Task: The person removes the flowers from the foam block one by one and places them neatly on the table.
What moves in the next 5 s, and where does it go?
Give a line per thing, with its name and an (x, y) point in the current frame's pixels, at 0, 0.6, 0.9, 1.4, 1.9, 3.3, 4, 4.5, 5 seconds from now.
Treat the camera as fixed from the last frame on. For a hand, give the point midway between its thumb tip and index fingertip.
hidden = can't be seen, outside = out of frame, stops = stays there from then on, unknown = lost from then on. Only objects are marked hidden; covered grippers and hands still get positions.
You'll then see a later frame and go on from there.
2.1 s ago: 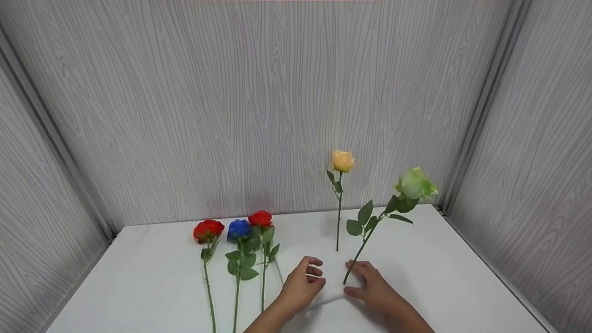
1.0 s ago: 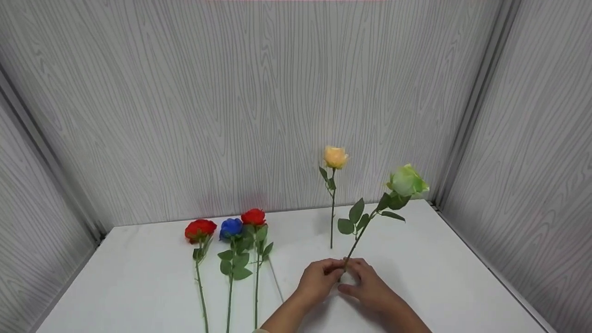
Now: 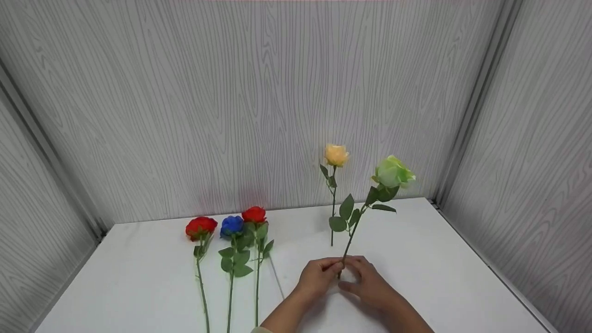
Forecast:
pale green rose: (365, 205) (356, 202) (356, 202) (353, 199) (333, 190) (345, 199) (316, 199) (293, 200) (266, 203)
left hand: (341, 258) (338, 255) (338, 255) (338, 254) (332, 248) (330, 261) (311, 262) (291, 266) (266, 267)

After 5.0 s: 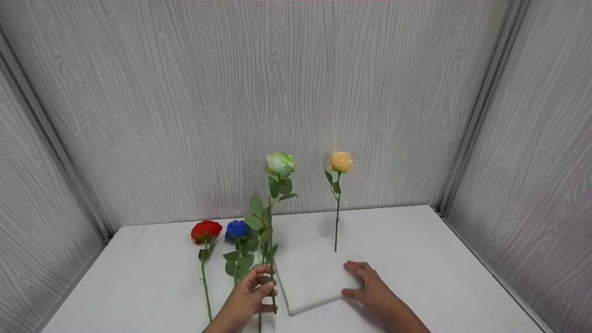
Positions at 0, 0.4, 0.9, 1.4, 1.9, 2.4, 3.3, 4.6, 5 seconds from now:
pale green rose: (271, 207) (237, 212) (201, 214) (188, 223) (183, 238) (176, 251) (178, 257) (168, 269) (168, 269)
left hand: (270, 271) (240, 274) (210, 275) (194, 284) (188, 297) (181, 304) (183, 306) (214, 272) (260, 250)

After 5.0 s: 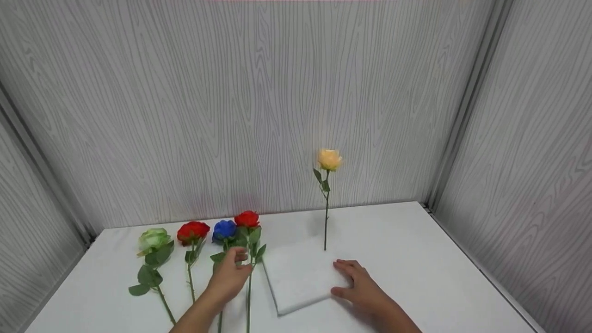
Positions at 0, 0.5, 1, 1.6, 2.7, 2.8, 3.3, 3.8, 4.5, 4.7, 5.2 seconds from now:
peach yellow rose: (327, 191) (327, 191) (327, 191) (328, 192) (317, 209) (313, 209) (299, 204) (288, 202) (284, 204) (283, 203) (279, 202)
left hand: (248, 251) (298, 239) (314, 234) (319, 233) (324, 233) (323, 233) (318, 230) (313, 229) (308, 226) (305, 227) (295, 231)

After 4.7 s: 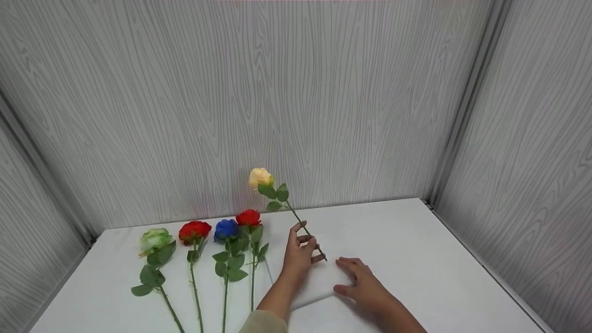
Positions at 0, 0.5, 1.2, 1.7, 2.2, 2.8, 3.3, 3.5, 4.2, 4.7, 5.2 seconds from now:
peach yellow rose: (285, 202) (281, 201) (274, 204) (256, 211) (228, 219) (213, 235) (211, 253) (210, 257) (210, 261) stops
left hand: (308, 226) (297, 230) (285, 239) (265, 249) (236, 257) (216, 273) (209, 293) (208, 298) (206, 301) (208, 302) (214, 290)

